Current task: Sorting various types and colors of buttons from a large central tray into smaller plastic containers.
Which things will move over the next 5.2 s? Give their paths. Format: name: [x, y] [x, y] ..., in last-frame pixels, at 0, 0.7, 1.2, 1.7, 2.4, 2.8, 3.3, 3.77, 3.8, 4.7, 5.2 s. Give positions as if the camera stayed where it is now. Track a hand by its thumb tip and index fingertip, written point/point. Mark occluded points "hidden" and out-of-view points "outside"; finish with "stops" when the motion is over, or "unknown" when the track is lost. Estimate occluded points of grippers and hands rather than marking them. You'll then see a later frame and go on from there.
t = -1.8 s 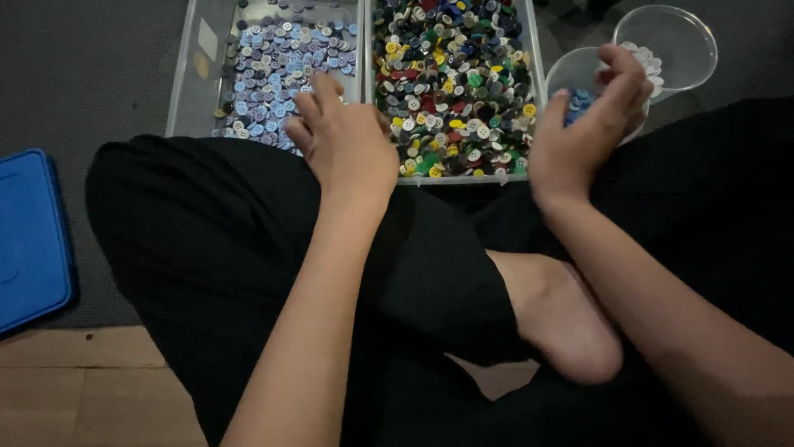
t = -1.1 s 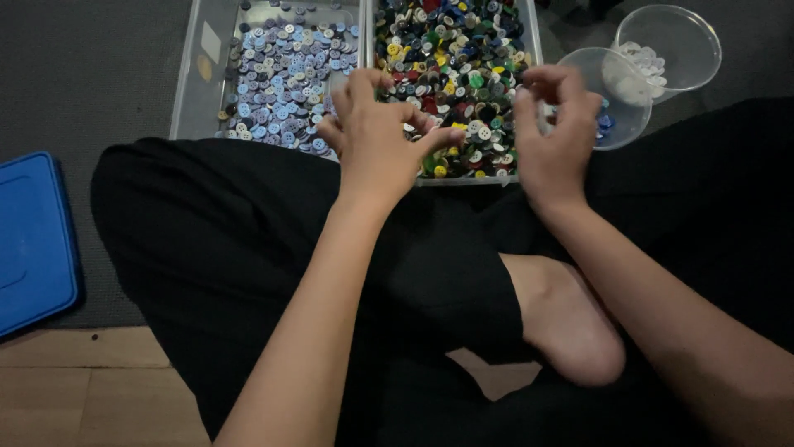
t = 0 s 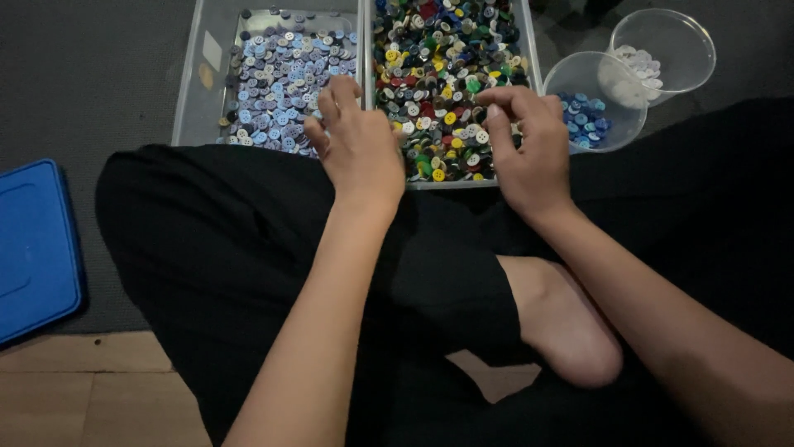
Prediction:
left hand: [397, 134]/[373, 132] [425, 92]/[426, 83] [400, 120]/[404, 86] [343, 120]/[356, 87] [390, 137]/[398, 128] [402, 141]/[405, 132] [405, 145]/[408, 133] [407, 146]/[406, 132] [407, 146]/[406, 134] [417, 150]/[415, 132] [417, 150]/[411, 126]
right hand: [493, 114]/[480, 98] [454, 125]/[456, 107] [575, 71]/[572, 93] [467, 138]/[457, 160] [475, 132]/[474, 119] [449, 136]/[457, 136] [460, 126]/[463, 130] [445, 138]/[445, 128] [445, 137]/[445, 129] [468, 107]/[478, 109] [509, 106]/[507, 112]

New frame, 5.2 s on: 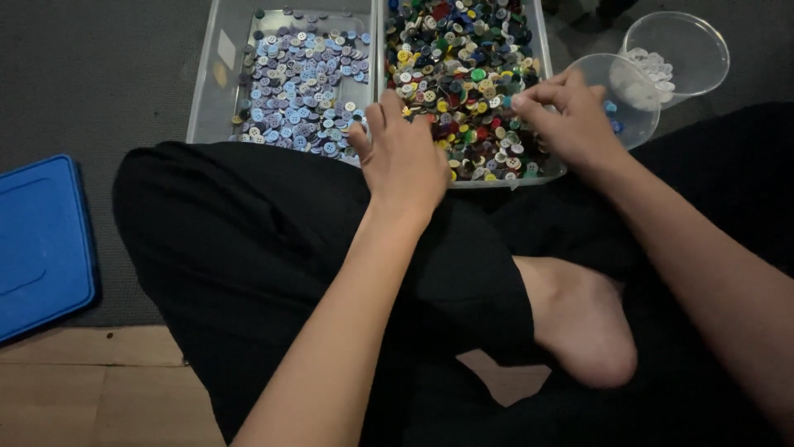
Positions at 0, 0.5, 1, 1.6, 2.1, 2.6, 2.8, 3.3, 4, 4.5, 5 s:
small blue button: hidden hidden [484, 116] [604, 63] hidden hidden hidden hidden hidden hidden hidden
left hand: [425, 150]/[420, 126] [436, 124]/[429, 120] [482, 126]/[476, 120] [413, 123]/[430, 98] [418, 128]/[402, 115] [415, 88]/[404, 109] [401, 93]/[394, 113] [408, 124]/[399, 121] [481, 130]/[470, 131] [417, 121]/[400, 119] [424, 114]/[407, 119]
right hand: [519, 107]/[517, 113] [613, 52]/[606, 78] [498, 128]/[498, 117] [608, 72]/[620, 58] [587, 100]/[599, 67] [570, 103]/[573, 76] [561, 104]/[558, 77] [560, 106]/[558, 81] [505, 134]/[502, 130] [605, 81]/[664, 42] [599, 91]/[640, 44]

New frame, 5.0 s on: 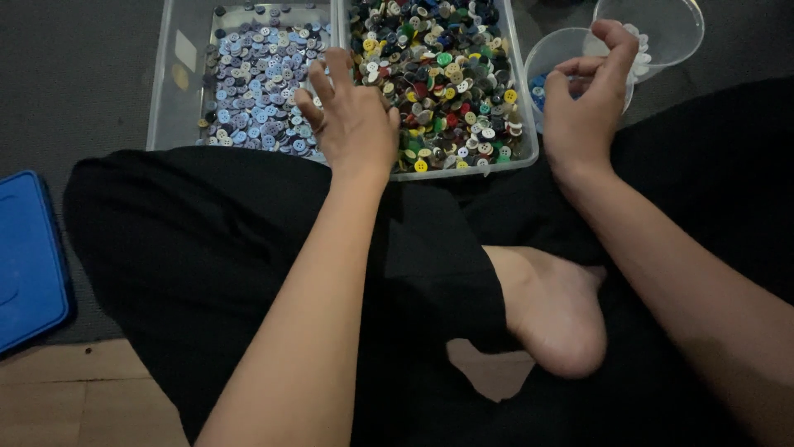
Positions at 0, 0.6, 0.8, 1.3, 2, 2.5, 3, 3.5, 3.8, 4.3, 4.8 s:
left hand: [388, 111]/[371, 117] [443, 113]/[441, 114] [440, 113]/[444, 117] [435, 110]/[436, 114] [431, 107]/[420, 117] [449, 111]/[439, 113] [355, 114]/[351, 108] [347, 121]/[340, 121] [365, 124]/[347, 119] [396, 97]/[387, 101] [427, 105]/[441, 94]
right hand: [560, 77]/[595, 26] [465, 120]/[459, 88] [474, 117]/[468, 105] [467, 116]/[467, 99] [473, 110]/[473, 104] [470, 132]/[470, 125] [570, 62]/[577, 73] [577, 81]/[608, 32] [559, 80]/[588, 26] [516, 78]/[521, 53] [460, 130]/[455, 94]

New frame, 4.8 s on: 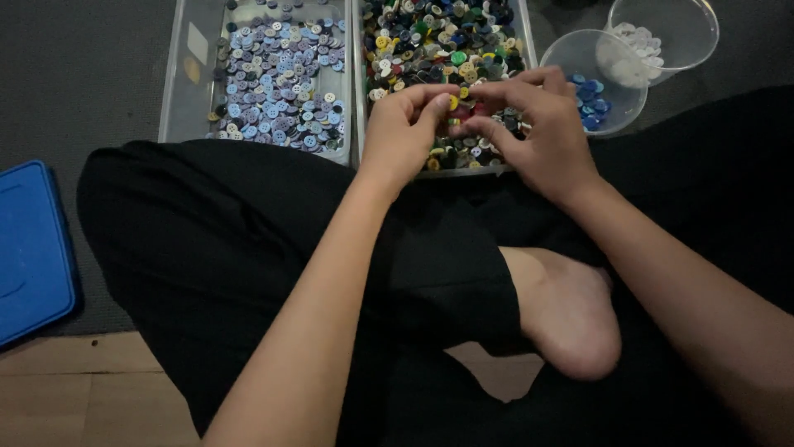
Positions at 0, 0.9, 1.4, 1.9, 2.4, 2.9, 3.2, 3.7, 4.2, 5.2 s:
dark teal button: hidden hidden hidden [370, 68] [368, 70] [412, 79] [431, 99] hidden hidden hidden
small grey button: hidden hidden hidden hidden hidden hidden [453, 99] [642, 46] hidden hidden
left hand: [443, 101]/[457, 91] [356, 123]/[355, 123] [368, 101]/[361, 109] [361, 77]/[363, 73] [361, 80]/[362, 75] [407, 95]/[405, 86] [432, 110]/[427, 107] [354, 105]/[353, 78] [454, 149]/[454, 127] [417, 131]/[396, 121]
right hand: [476, 127]/[472, 91] [466, 143]/[476, 139] [403, 115]/[401, 102] [398, 124]/[397, 117] [393, 123]/[389, 116] [429, 94]/[427, 88] [465, 96]/[460, 91] [654, 46]/[659, 44] [616, 62]/[620, 39] [507, 127]/[490, 106]

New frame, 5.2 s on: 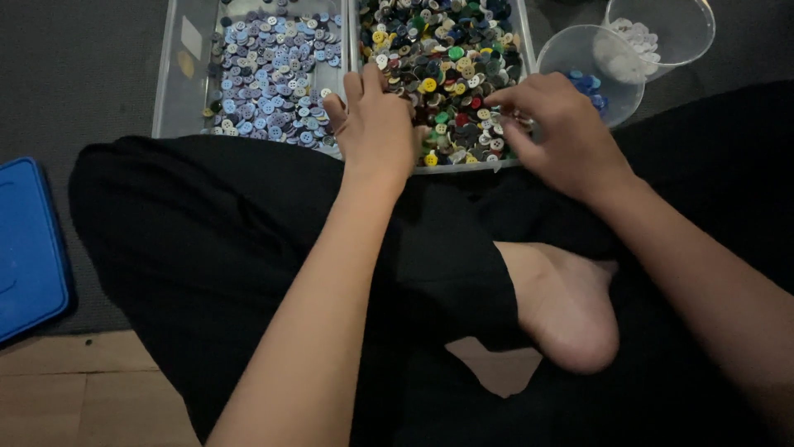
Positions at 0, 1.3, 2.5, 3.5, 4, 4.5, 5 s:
left hand: [418, 128]/[397, 119] [387, 107]/[392, 94] [396, 111]/[388, 102] [420, 101]/[424, 88] [396, 119]/[386, 107] [392, 119]/[393, 116] [417, 101]/[412, 106]
right hand: [509, 125]/[493, 104] [418, 149]/[392, 119] [426, 96]/[427, 88] [485, 75]/[480, 82] [573, 73]/[591, 38] [474, 117]/[464, 98] [466, 116]/[461, 101]

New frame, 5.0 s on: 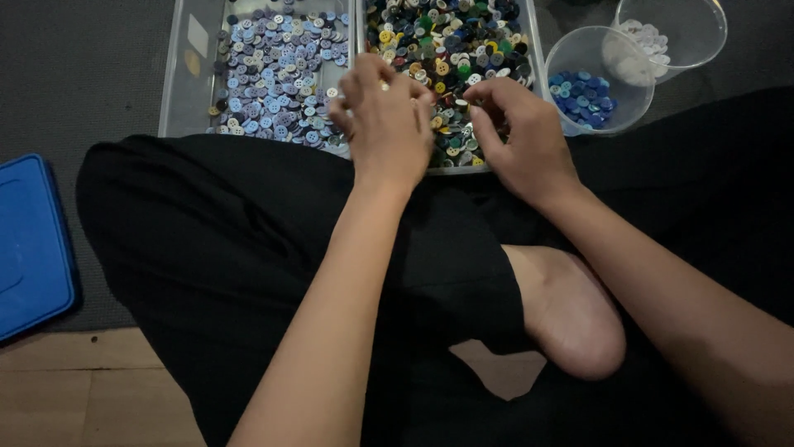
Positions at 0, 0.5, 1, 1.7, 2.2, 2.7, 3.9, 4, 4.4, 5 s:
left hand: [424, 98]/[418, 103] [385, 118]/[379, 75] [402, 112]/[379, 82] [388, 122]/[382, 86] [445, 82]/[435, 74] [352, 87]/[347, 56] [402, 87]/[398, 67] [401, 88]/[399, 70] [404, 69]/[394, 75] [410, 72]/[402, 75]
right hand: [474, 114]/[469, 98] [470, 81]/[504, 33] [422, 118]/[409, 111] [450, 91]/[440, 78] [452, 88]/[454, 80] [497, 85]/[494, 50] [508, 87]/[490, 69] [490, 96]/[475, 77] [474, 95]/[468, 81] [465, 68]/[467, 66]

